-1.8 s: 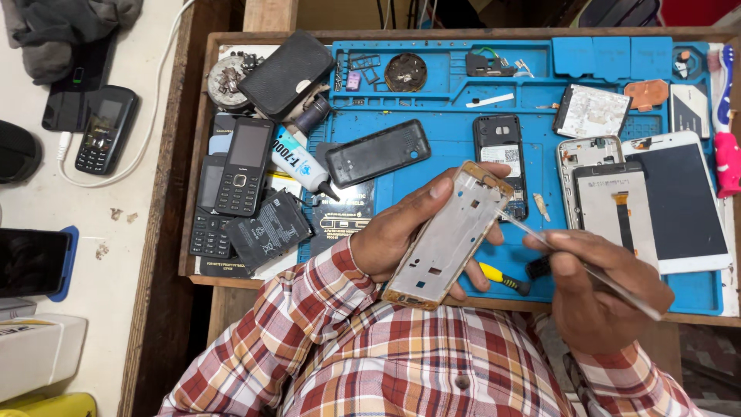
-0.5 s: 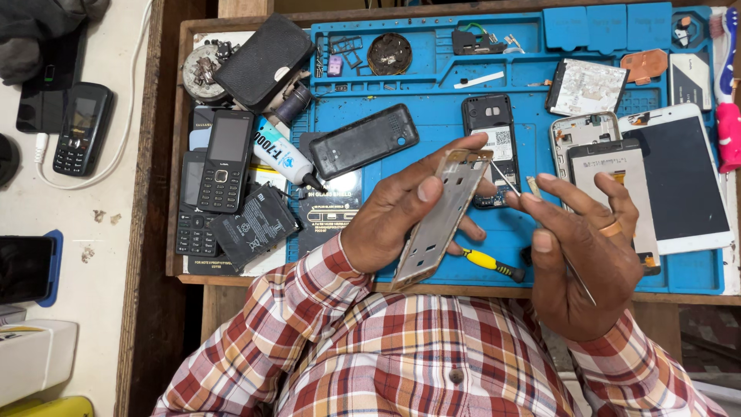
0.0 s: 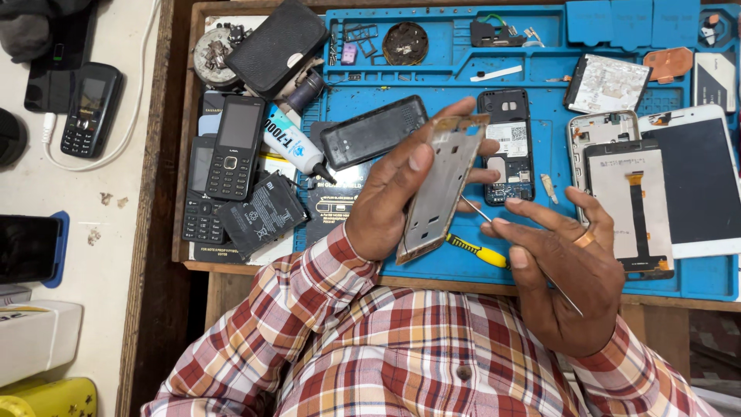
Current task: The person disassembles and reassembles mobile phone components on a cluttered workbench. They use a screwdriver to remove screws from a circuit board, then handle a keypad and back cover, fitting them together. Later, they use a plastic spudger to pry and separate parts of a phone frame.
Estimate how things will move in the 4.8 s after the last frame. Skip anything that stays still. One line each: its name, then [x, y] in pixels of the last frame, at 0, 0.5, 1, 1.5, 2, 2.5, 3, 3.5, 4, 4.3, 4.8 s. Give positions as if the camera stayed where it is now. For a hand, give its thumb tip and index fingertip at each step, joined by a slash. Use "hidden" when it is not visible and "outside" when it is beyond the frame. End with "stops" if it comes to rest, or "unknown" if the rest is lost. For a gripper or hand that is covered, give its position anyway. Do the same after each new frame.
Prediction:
gold-edged silver phone frame: [443, 189] [434, 191] [404, 164] [389, 149] [420, 171] [442, 190] [449, 208] [455, 219] [455, 228] [460, 226] [461, 222]
metal tweezers: [523, 256] [539, 241] [503, 265] [490, 269] [456, 302] [451, 307] [469, 281] [500, 275] [513, 268] [516, 267] [549, 243]
left hand: [418, 146]/[466, 102] [402, 139]/[465, 108] [353, 114]/[409, 80] [330, 109]/[382, 70] [370, 112]/[440, 91] [389, 126]/[473, 129] [371, 137]/[501, 150] [378, 145]/[509, 162] [377, 149]/[507, 178] [388, 148]/[513, 178] [387, 161]/[510, 167]
right hand: [517, 242]/[502, 225] [536, 233]/[522, 212] [496, 253]/[479, 239] [480, 258]/[468, 243] [444, 299]/[430, 277] [434, 306]/[424, 285] [457, 284]/[455, 264] [489, 271]/[485, 248] [504, 267]/[498, 241] [507, 267]/[504, 238] [541, 237]/[540, 208]

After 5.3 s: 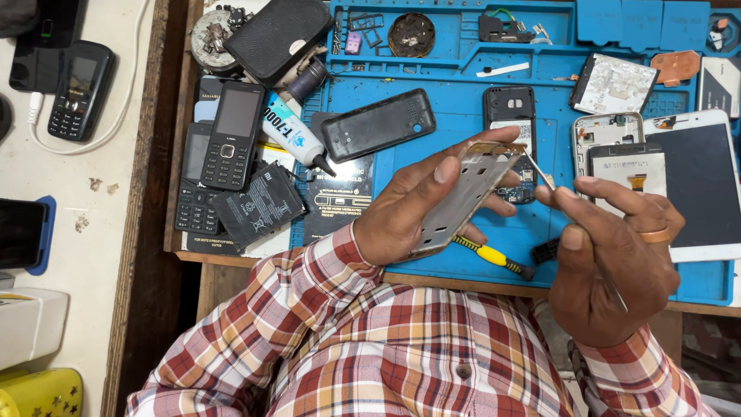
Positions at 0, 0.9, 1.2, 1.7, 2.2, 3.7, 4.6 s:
gold-edged silver phone frame: [463, 199] [399, 147] [398, 145] [398, 144] [445, 182] [449, 225] [447, 207]
metal tweezers: [577, 232] [493, 262] [494, 264] [493, 271] [455, 303] [543, 258] [573, 234]
left hand: [444, 159]/[505, 134] [338, 100]/[397, 60] [339, 98]/[393, 60] [338, 101]/[396, 54] [397, 114]/[476, 108] [439, 140]/[512, 166] [425, 139]/[504, 144]
right hand: [567, 218]/[563, 188] [486, 249]/[475, 236] [485, 251]/[473, 238] [483, 259]/[469, 245] [446, 302]/[431, 277] [542, 267]/[535, 224] [572, 232]/[566, 195]

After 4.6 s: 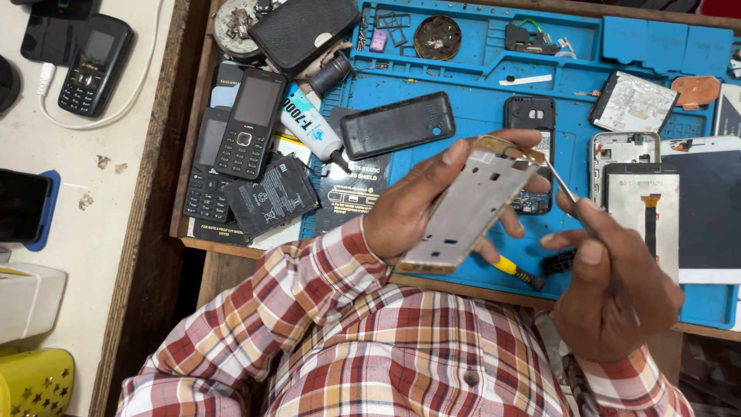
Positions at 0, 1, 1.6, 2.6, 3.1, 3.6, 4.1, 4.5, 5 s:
gold-edged silver phone frame: [469, 206] [430, 156] [445, 169] [467, 215] [474, 235] [476, 259] [525, 166] [501, 176] [500, 176]
metal tweezers: [593, 241] [513, 274] [495, 283] [493, 293] [575, 260] [573, 225] [578, 249] [563, 242] [549, 240]
left hand: [455, 137]/[529, 148] [380, 95]/[447, 68] [401, 95]/[471, 91] [429, 121]/[520, 172] [466, 146]/[549, 191] [511, 203]/[546, 194] [463, 153]/[495, 132] [461, 147]/[489, 131] [513, 248]/[489, 101]
right hand: [593, 239]/[587, 202] [506, 259]/[492, 243] [491, 276]/[465, 259] [483, 286]/[473, 259] [572, 266]/[565, 227] [530, 236]/[550, 217] [542, 239]/[535, 216] [533, 241]/[529, 224] [497, 263]/[514, 244]

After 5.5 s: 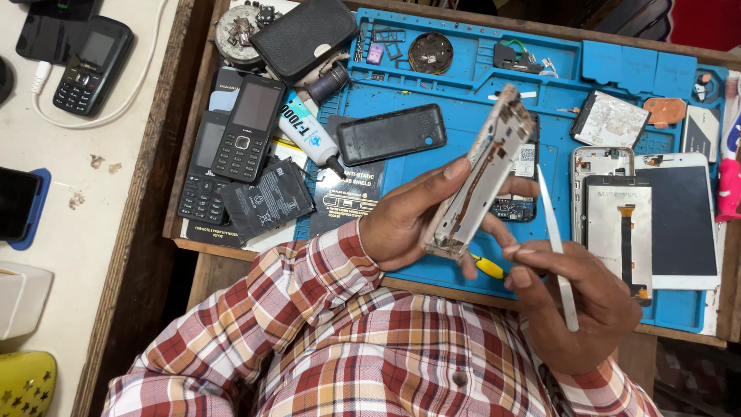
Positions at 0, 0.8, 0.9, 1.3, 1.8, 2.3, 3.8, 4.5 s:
gold-edged silver phone frame: [479, 174] [497, 255] [498, 257] [501, 270] [515, 275] [515, 267] [523, 272] [499, 268]
metal tweezers: [557, 248] [645, 231] [646, 228] [597, 232] [596, 226] [593, 216] [615, 220] [614, 225]
left hand: [453, 156]/[515, 149] [489, 211]/[528, 264] [492, 213]/[530, 270] [498, 242]/[523, 284] [501, 259]/[522, 273] [500, 248]/[515, 261] [502, 238]/[528, 260] [501, 235]/[533, 259]
right hand: [521, 264]/[525, 248] [566, 253]/[610, 224] [570, 251]/[613, 217] [558, 245]/[573, 230] [565, 247]/[576, 217] [568, 244]/[577, 204] [592, 244]/[597, 234] [588, 261]/[596, 253]

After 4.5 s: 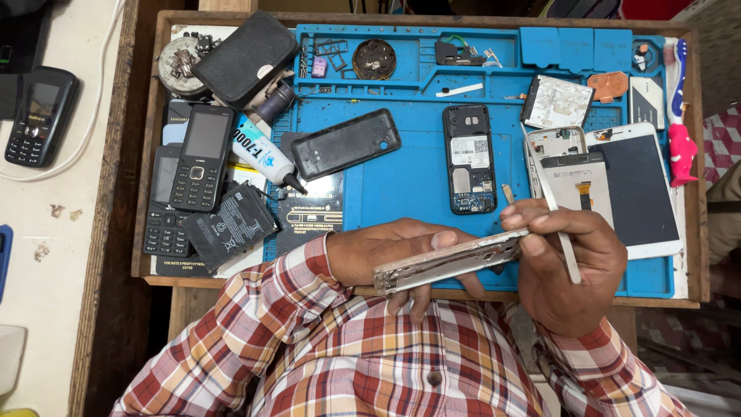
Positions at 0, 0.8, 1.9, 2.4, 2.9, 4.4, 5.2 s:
gold-edged silver phone frame: [454, 261] [466, 208] [406, 136] [404, 176] [372, 164] [409, 194] [405, 193]
metal tweezers: [551, 204] [575, 181] [519, 223] [479, 251] [511, 224] [499, 242] [498, 248]
left hand: [448, 229]/[488, 247] [435, 200]/[435, 128] [388, 150]/[379, 116] [384, 155]/[398, 138] [354, 144]/[361, 140] [392, 166]/[429, 153] [386, 164]/[424, 153]
right hand: [533, 242]/[539, 233] [541, 214]/[562, 170] [531, 248]/[505, 222] [481, 263]/[459, 244] [531, 247]/[508, 210] [491, 235]/[481, 206] [492, 242]/[479, 216]

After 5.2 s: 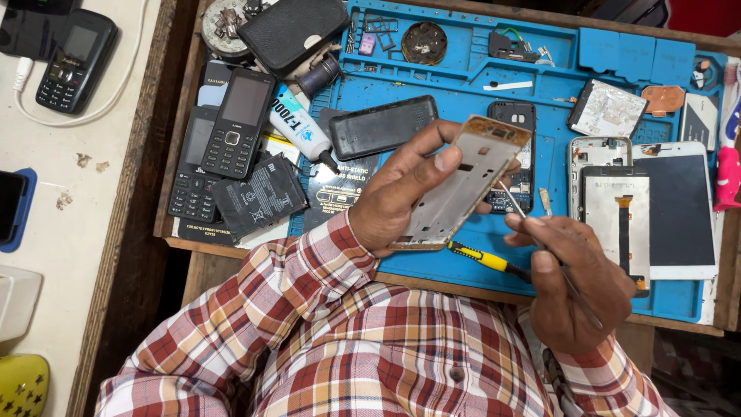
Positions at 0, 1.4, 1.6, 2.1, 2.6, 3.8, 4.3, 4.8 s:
gold-edged silver phone frame: [460, 184] [447, 165] [440, 161] [438, 161] [440, 159] [465, 226] [467, 228] [461, 210]
metal tweezers: [550, 253] [510, 274] [499, 280] [507, 284] [507, 292] [541, 251] [531, 257] [549, 242]
left hand: [448, 152]/[484, 146] [421, 121]/[468, 120] [414, 117]/[460, 116] [408, 110]/[470, 109] [403, 107]/[470, 108] [467, 167]/[515, 182] [469, 175]/[518, 185] [454, 157]/[507, 157]
right hand: [545, 246]/[534, 218] [498, 258]/[482, 247] [489, 264]/[474, 255] [495, 268]/[476, 262] [495, 276]/[474, 271] [531, 259]/[530, 220] [522, 264]/[521, 225] [540, 250]/[541, 208]

